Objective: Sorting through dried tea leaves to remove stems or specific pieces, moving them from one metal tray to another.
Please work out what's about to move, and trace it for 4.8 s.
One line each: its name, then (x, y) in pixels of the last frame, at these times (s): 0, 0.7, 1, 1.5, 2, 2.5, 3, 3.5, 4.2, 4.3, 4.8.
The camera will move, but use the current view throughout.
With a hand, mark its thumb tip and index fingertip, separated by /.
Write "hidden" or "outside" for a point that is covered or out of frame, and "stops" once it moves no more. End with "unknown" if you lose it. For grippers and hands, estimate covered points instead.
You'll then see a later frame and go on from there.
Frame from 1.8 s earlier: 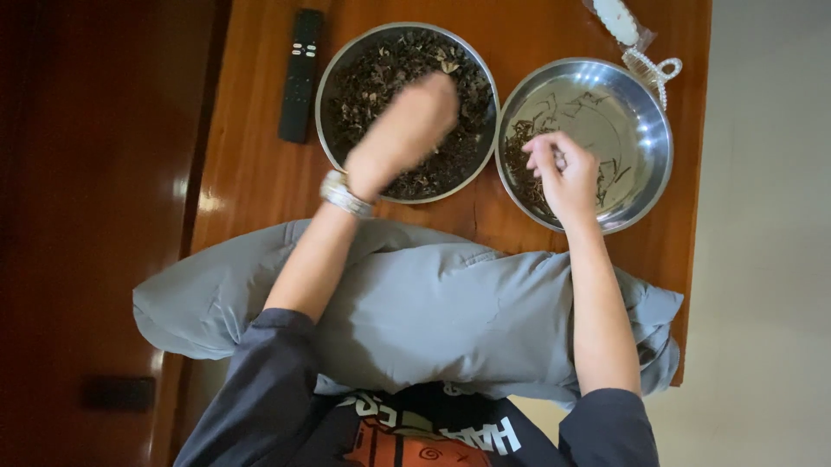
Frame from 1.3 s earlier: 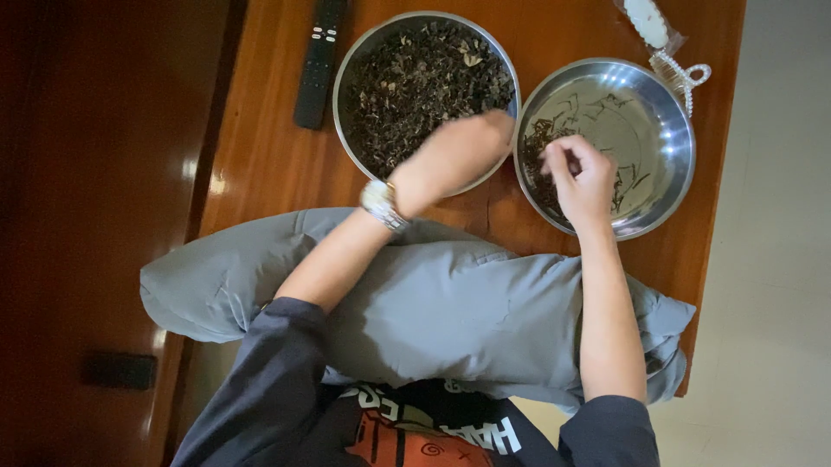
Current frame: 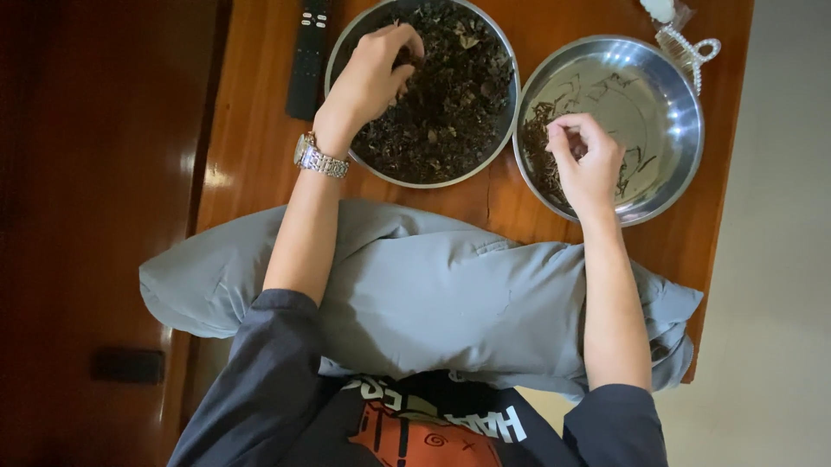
left hand: (412, 64)/(418, 57) (415, 102)/(447, 86) (412, 100)/(441, 85) (425, 78)/(435, 42) (437, 116)/(442, 101) (443, 111)/(440, 107) (442, 68)/(428, 76) (436, 80)/(445, 77) (442, 110)/(439, 97) (445, 102)/(442, 97) (461, 98)/(460, 90)

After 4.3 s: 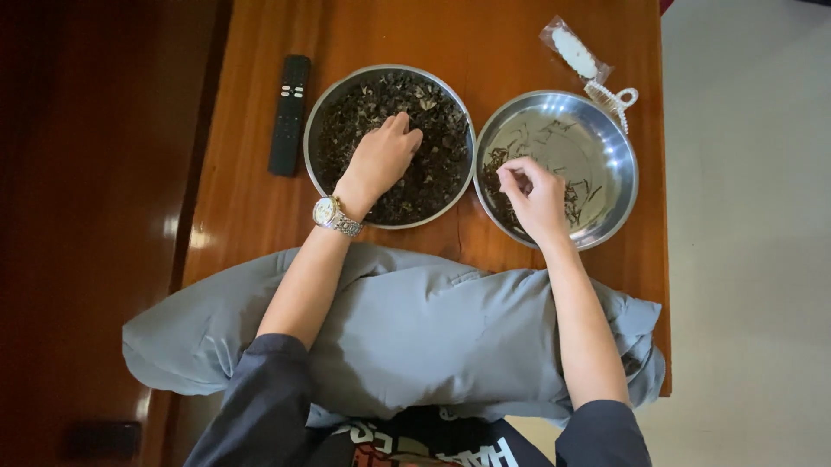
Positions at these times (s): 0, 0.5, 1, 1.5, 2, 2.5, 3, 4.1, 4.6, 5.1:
dried tea leaf with stem: hidden (431, 144) (494, 183) hidden hidden hidden hidden hidden hidden hidden
left hand: (411, 153)/(408, 149) (424, 149)/(422, 142) (482, 190)/(485, 185) (397, 168)/(396, 137) (397, 153)/(391, 143) (391, 142)/(389, 132) (390, 148)/(395, 146) (379, 135)/(399, 137) (406, 145)/(406, 142) (401, 146)/(413, 140)
right hand: (503, 170)/(498, 174) (499, 170)/(496, 172) (477, 186)/(482, 189) (507, 164)/(508, 166) (508, 166)/(508, 168) (507, 166)/(504, 171) (503, 169)/(502, 170) stops

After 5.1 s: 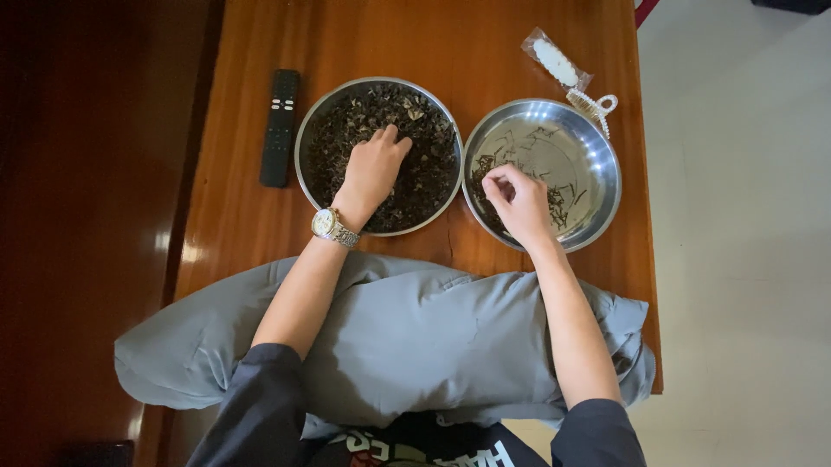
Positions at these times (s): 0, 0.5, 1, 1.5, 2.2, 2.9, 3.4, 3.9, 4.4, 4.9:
dried tea leaf with stem: hidden hidden (409, 154) (479, 180) (476, 181) (480, 181) (480, 175) (477, 171) (476, 184) hidden
left hand: (390, 155)/(402, 150) (393, 166)/(386, 153) (401, 162)/(398, 152) (464, 184)/(470, 184) (471, 182)/(474, 182) (477, 182)/(478, 179) (474, 175)/(475, 173) (474, 170)/(473, 172) (473, 184)/(465, 186) (399, 175)/(375, 129)
right hand: (487, 179)/(485, 181) (485, 179)/(484, 181) (481, 180)/(482, 180) (470, 186)/(474, 182) (475, 185)/(474, 185) (483, 178)/(479, 192) (496, 172)/(489, 186) (513, 172)/(521, 188) (481, 181)/(479, 188) (506, 169)/(506, 174)

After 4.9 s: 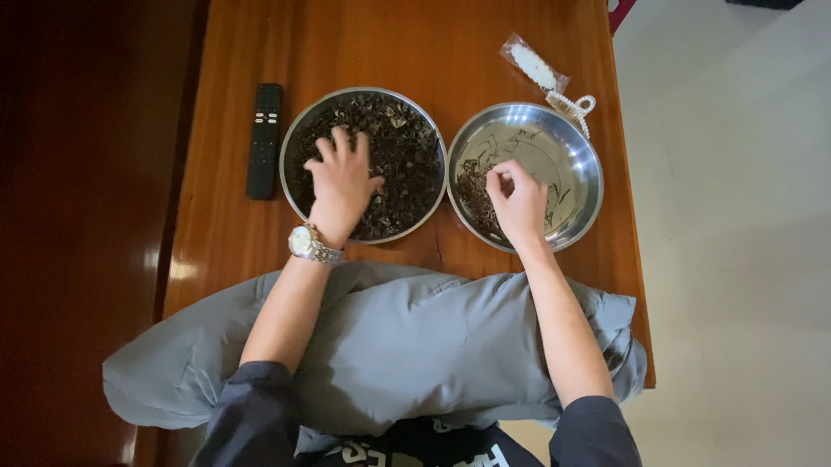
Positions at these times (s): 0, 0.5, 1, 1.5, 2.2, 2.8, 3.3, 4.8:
left hand: (385, 184)/(359, 140) (366, 175)/(362, 149) (341, 136)/(341, 112) (303, 154)/(315, 164) (335, 164)/(326, 162) (323, 168)/(328, 151) (325, 162)/(328, 145) (426, 170)/(428, 166)
right hand: (490, 174)/(490, 179) (486, 175)/(486, 177) (485, 176)/(485, 181) (485, 178)/(483, 180) (481, 180)/(483, 183) (481, 181)/(481, 183) (481, 180)/(481, 183) (465, 188)/(465, 188)

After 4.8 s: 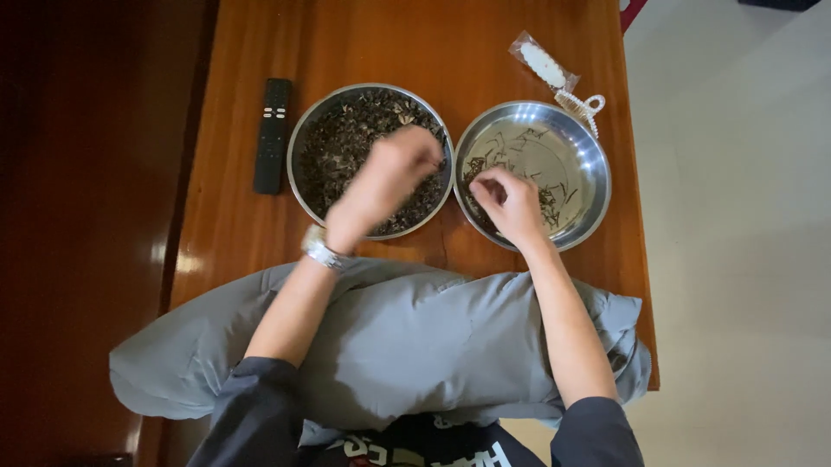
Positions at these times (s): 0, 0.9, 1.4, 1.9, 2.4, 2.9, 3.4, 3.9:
dried tea leaf with stem: (438, 162) (461, 169) hidden hidden hidden hidden hidden hidden
left hand: (434, 165)/(436, 161) (441, 191)/(449, 183) (377, 201)/(364, 148) (371, 147)/(372, 123) (374, 205)/(370, 152) (367, 152)/(370, 153) (379, 151)/(376, 148) (438, 176)/(437, 185)

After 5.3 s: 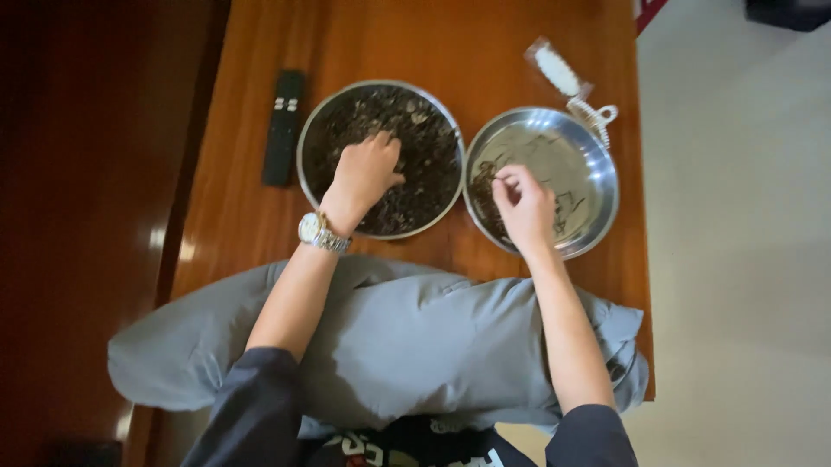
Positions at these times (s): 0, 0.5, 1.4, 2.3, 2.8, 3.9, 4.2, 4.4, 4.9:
left hand: (400, 184)/(390, 154) (395, 180)/(390, 162) (389, 175)/(387, 163) (393, 170)/(387, 166) (435, 167)/(416, 164) (403, 188)/(388, 149) (393, 205)/(374, 151) (381, 189)/(373, 144) (374, 168)/(376, 142)
right hand: (495, 183)/(498, 177) (494, 179)/(494, 181) (495, 181)/(494, 183) (494, 181)/(494, 184) (485, 185)/(483, 189) (495, 182)/(496, 183) stops

